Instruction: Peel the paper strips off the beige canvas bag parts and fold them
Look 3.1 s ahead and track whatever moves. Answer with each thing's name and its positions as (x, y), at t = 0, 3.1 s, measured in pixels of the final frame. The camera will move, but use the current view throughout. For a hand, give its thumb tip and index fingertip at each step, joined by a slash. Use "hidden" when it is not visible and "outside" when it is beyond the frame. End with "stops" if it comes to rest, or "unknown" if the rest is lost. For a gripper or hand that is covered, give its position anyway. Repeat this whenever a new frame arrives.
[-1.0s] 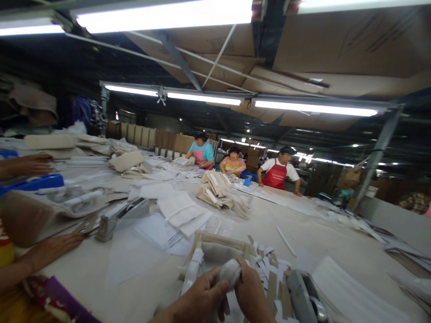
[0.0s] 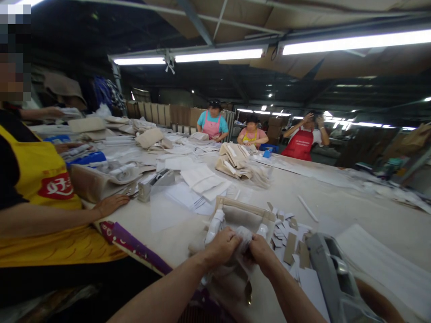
left hand: (242, 237)/(240, 246) (249, 246)/(247, 249)
right hand: (247, 242)/(239, 243) (265, 239)/(263, 244)

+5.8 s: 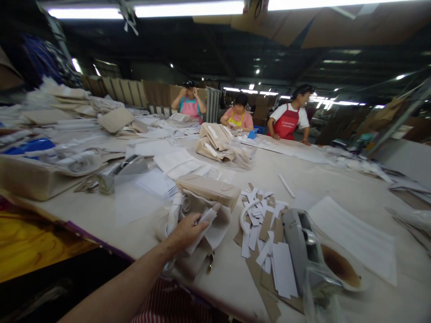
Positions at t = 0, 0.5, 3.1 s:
left hand: (208, 222)/(207, 225) (206, 224)/(205, 227) (205, 232)/(205, 228)
right hand: (289, 297)/(278, 272) (277, 258)/(259, 248) (235, 266)/(230, 260)

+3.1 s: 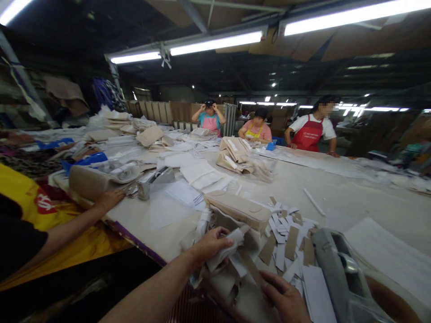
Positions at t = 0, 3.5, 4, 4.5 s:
brown and white cardboard strip: (251, 267) (241, 240) stops
left hand: (234, 241)/(232, 238) (233, 252)/(233, 249) stops
right hand: (264, 282)/(257, 275) (242, 251)/(242, 255) (243, 250)/(243, 254) (242, 256)/(242, 251)

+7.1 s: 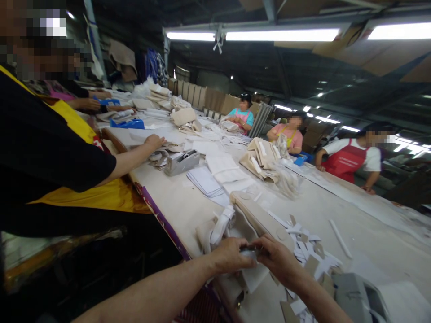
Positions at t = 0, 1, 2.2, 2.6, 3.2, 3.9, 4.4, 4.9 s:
beige canvas bag: (244, 244) (246, 239) (249, 240) (248, 237) (246, 234) (248, 233) (248, 236) (247, 239)
brown and white cardboard strip: (249, 249) (250, 251) (250, 253) (258, 254) (258, 252) (259, 251) (258, 253) (257, 254)
piece of clear tape: hidden hidden hidden hidden outside outside outside (290, 303)
left hand: (255, 263)/(252, 255) (254, 258)/(255, 254) (255, 259)/(256, 253) (256, 258)/(254, 255) (255, 254)/(252, 251) (257, 255)/(252, 251) stops
right hand: (264, 259)/(253, 250) (262, 265)/(252, 261) (261, 265)/(251, 253) outside outside outside unknown

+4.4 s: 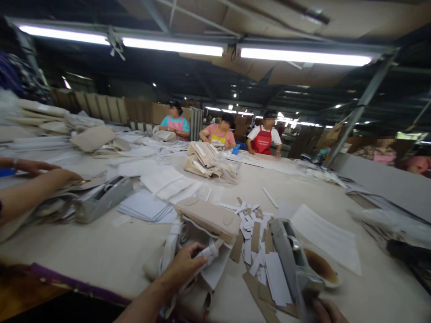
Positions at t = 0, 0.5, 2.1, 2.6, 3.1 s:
brown and white cardboard strip: (211, 251) (211, 253) (209, 254) (202, 255) (210, 251)
piece of clear tape: (281, 291) (238, 278) (212, 252) hidden hidden
left hand: (208, 256)/(207, 253) (208, 259)/(208, 254) (206, 262)/(207, 255) (206, 259)/(204, 243) (205, 263)/(203, 241)

